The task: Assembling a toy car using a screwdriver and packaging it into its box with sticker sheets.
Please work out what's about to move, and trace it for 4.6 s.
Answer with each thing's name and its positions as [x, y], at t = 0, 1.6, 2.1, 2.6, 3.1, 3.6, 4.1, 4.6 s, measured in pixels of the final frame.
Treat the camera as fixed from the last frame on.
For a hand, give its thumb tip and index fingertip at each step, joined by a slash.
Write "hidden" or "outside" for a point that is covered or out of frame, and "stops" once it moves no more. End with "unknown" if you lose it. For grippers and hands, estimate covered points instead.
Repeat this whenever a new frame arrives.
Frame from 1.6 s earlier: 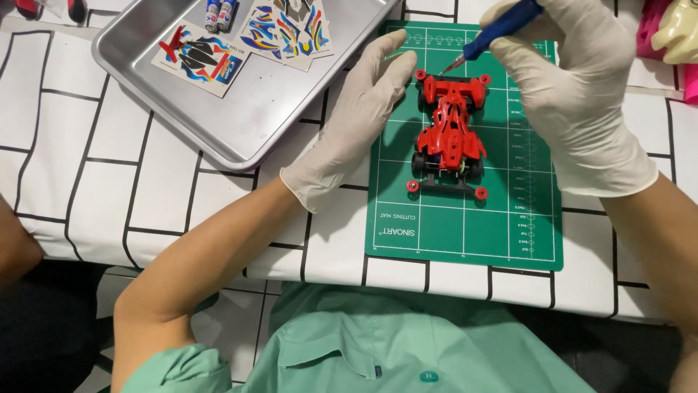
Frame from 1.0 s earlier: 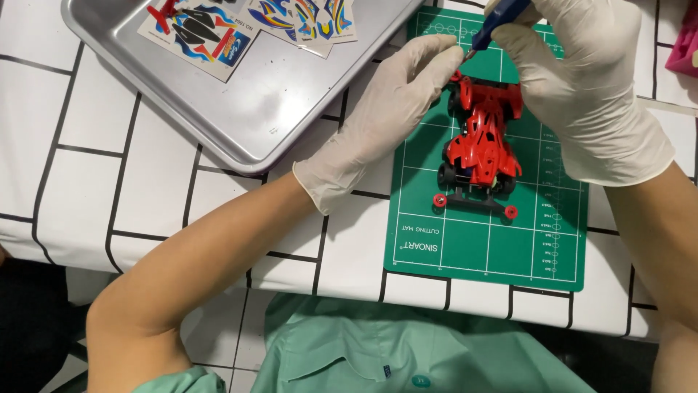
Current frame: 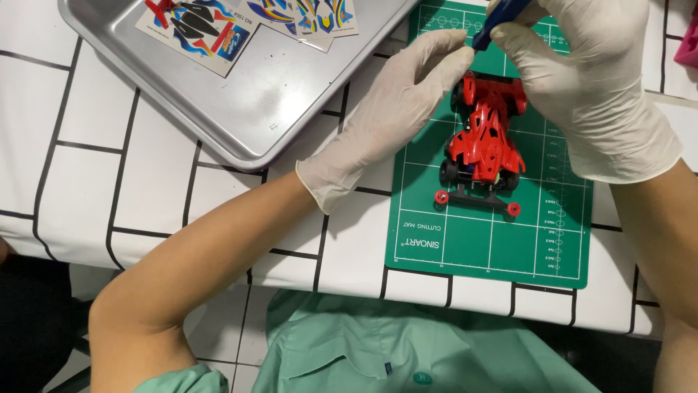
blue-handled screwdriver: [497, 20] [506, 25] [507, 32] [512, 42] [516, 47] [535, 48] [541, 42] [548, 26]
left hand: [468, 55]/[469, 35] [469, 59]/[474, 41] [470, 61]/[476, 48] [471, 64]/[476, 52] [470, 66]/[478, 58] [475, 68]/[477, 54] [474, 69]/[484, 59] [472, 68]/[480, 60]
right hand: [496, 10]/[500, 12] [477, 15]/[503, 3] [471, 45]/[498, 1] [459, 75]/[509, 28] [457, 73]/[515, 36] [469, 78]/[550, 51] [469, 63]/[554, 46] outside/[571, 1]

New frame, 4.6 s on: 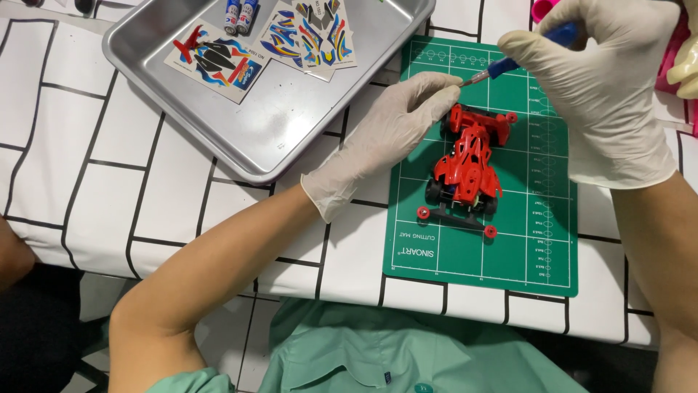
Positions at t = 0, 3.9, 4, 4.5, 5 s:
blue-handled screwdriver: [521, 58] [594, 153] [590, 154] [584, 154] [580, 150]
red toy car: [469, 165] [493, 181] stops
left hand: [455, 93]/[465, 87] [498, 153]/[506, 147] [500, 155]/[509, 150] [506, 150]/[511, 146] [507, 148]/[514, 141]
right hand: [492, 33]/[540, 38] [593, 155]/[584, 140] [586, 153]/[582, 138] [585, 157]/[590, 141] [590, 156]/[609, 137]

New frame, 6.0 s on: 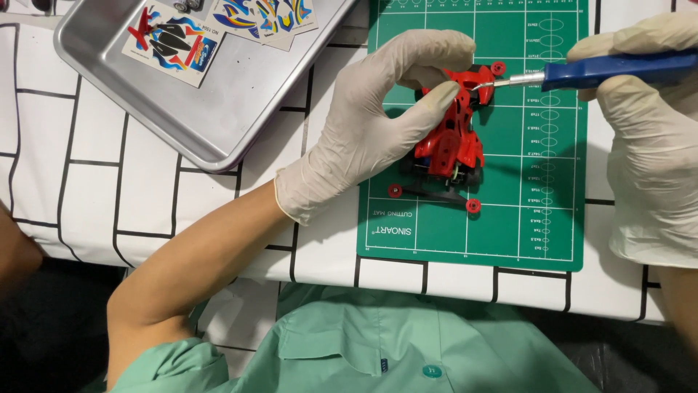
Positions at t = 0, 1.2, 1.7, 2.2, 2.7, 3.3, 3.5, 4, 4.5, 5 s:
blue-handled screwdriver: [594, 72] [535, 111] [544, 108] [557, 106] [566, 104] [568, 99] [569, 97] [591, 54] [570, 52] [562, 53]
red toy car: [447, 134] [455, 135] [455, 134] [459, 135] [456, 135] [459, 135] [459, 136] [458, 133] [453, 146] [452, 148]
left hand: [452, 85]/[465, 53] [462, 121]/[481, 94] [464, 122]/[482, 95] [484, 119]/[477, 113] [474, 118]/[478, 102] [479, 119]/[479, 88] [480, 116]/[479, 84] [473, 112]/[481, 89] [474, 136]/[477, 117] [474, 138]/[475, 121]
right hand: [595, 62]/[596, 59] [516, 112]/[535, 86] [536, 115]/[549, 80] [551, 112]/[556, 77] [566, 110]/[572, 74] [567, 103]/[580, 72] [565, 101]/[589, 64] [589, 45]/[609, 20] [570, 35]/[588, 8] [558, 35]/[570, 21]

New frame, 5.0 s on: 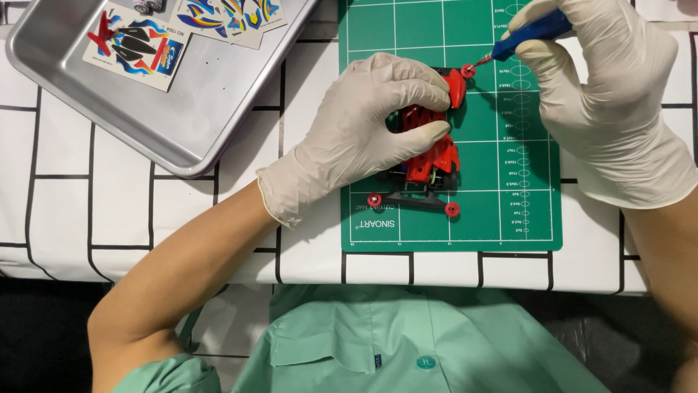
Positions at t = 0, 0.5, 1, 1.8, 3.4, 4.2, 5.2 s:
blue-handled screwdriver: [525, 38] [524, 39] [511, 44] [560, 53] [544, 21] [512, 33] [514, 30]
left hand: [447, 128]/[446, 110] [447, 128]/[447, 110] [448, 128]/[447, 111] [464, 102]/[464, 71] [440, 106]/[445, 64] stops
right hand: [520, 20]/[529, 6] [524, 23]/[531, 1] [508, 34]/outside [576, 66]/outside [543, 13]/outside [513, 22]/outside [515, 32]/outside

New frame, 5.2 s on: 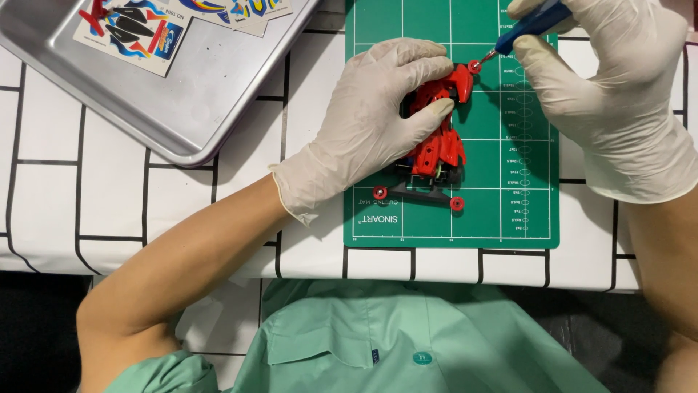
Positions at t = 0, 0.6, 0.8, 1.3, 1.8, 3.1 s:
blue-handled screwdriver: [527, 31] [537, 31] [538, 28] [528, 31] [528, 35] [524, 55]
right hand: [527, 33]/outside [501, 27]/[533, 19] [488, 28]/[536, 19] [527, 12]/outside [524, 23]/outside [534, 52]/[542, 0]

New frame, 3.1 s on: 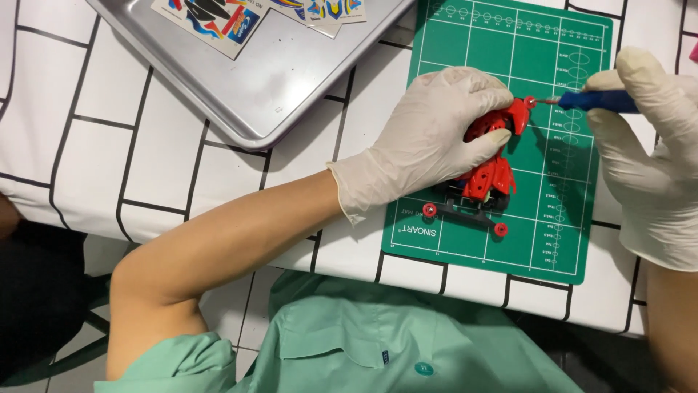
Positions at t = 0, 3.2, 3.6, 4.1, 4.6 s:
blue-handled screwdriver: [591, 102] [618, 107] [585, 125] [597, 128] [605, 124]
left hand: [505, 137]/[511, 106] [494, 32]/[523, 3] [505, 103]/[533, 51] [516, 113]/[536, 45] [521, 119]/[542, 47]
right hand: [598, 100]/[624, 56] [661, 89]/[667, 80] [578, 126]/[582, 107] [604, 135]/[616, 109] [618, 134]/[640, 105]

